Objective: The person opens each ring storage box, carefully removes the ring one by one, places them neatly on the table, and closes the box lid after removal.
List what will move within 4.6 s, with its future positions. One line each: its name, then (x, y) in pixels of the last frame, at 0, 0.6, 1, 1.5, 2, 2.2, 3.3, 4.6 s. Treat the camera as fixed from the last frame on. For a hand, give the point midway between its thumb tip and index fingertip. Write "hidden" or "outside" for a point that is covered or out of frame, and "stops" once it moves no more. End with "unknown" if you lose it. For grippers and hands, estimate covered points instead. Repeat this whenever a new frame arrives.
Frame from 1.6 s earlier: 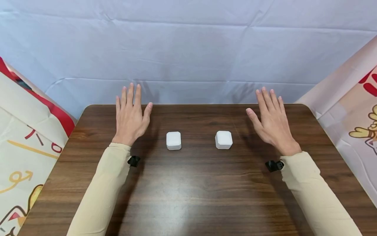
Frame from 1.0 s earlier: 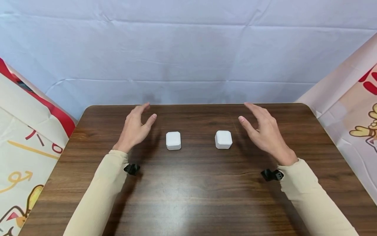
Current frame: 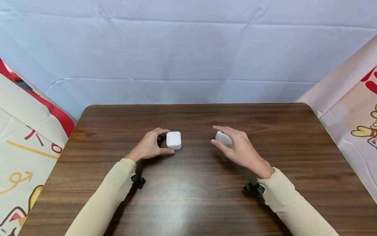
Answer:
right hand: (217, 134) (194, 139) (184, 139) (180, 139) (179, 140) (180, 139) (181, 135) (183, 128)

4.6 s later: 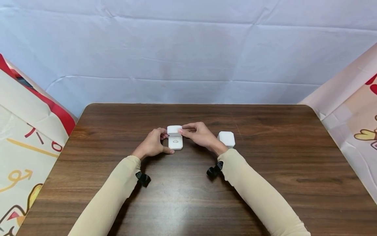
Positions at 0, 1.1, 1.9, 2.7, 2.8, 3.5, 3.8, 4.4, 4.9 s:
silver ring: (176, 142) (176, 142) (176, 142) (176, 141) (176, 141) (178, 151) (177, 161) (176, 166) (175, 167)
right hand: (184, 129) (183, 142) (182, 142) (182, 142) (182, 142) (185, 152) (184, 161) (182, 165) (182, 165)

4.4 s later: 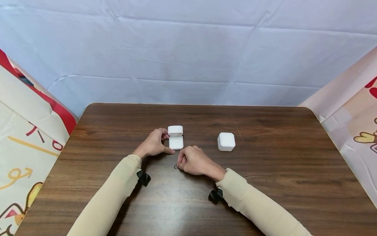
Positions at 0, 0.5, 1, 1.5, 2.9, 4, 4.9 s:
right hand: (182, 165) (182, 165) (183, 164) (186, 151) (184, 128) (181, 132) (181, 137)

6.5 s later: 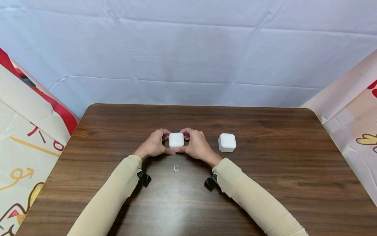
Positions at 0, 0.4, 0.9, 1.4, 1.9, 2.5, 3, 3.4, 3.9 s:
left hand: (178, 145) (178, 145) (178, 144) (178, 143) (182, 134) (203, 132) (215, 134) (220, 135) (224, 137)
right hand: (182, 141) (182, 141) (188, 139) (211, 136) (236, 134) (237, 144) (233, 145) stops

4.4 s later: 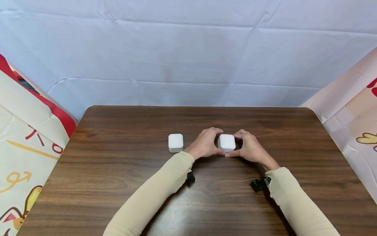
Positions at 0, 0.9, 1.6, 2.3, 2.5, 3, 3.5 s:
left hand: (229, 141) (229, 140) (228, 137) (228, 133) (227, 133) (223, 135) (226, 143)

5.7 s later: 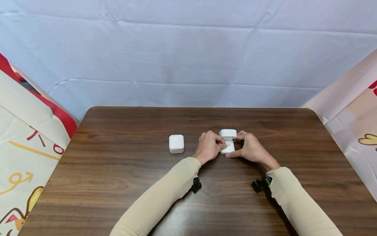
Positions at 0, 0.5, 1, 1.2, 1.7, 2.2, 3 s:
silver ring: (227, 146) (227, 145) (225, 144) (223, 144) (225, 161) (226, 171) (227, 174)
left hand: (230, 145) (230, 145) (227, 144) (226, 146) (228, 162) (229, 172) (231, 174)

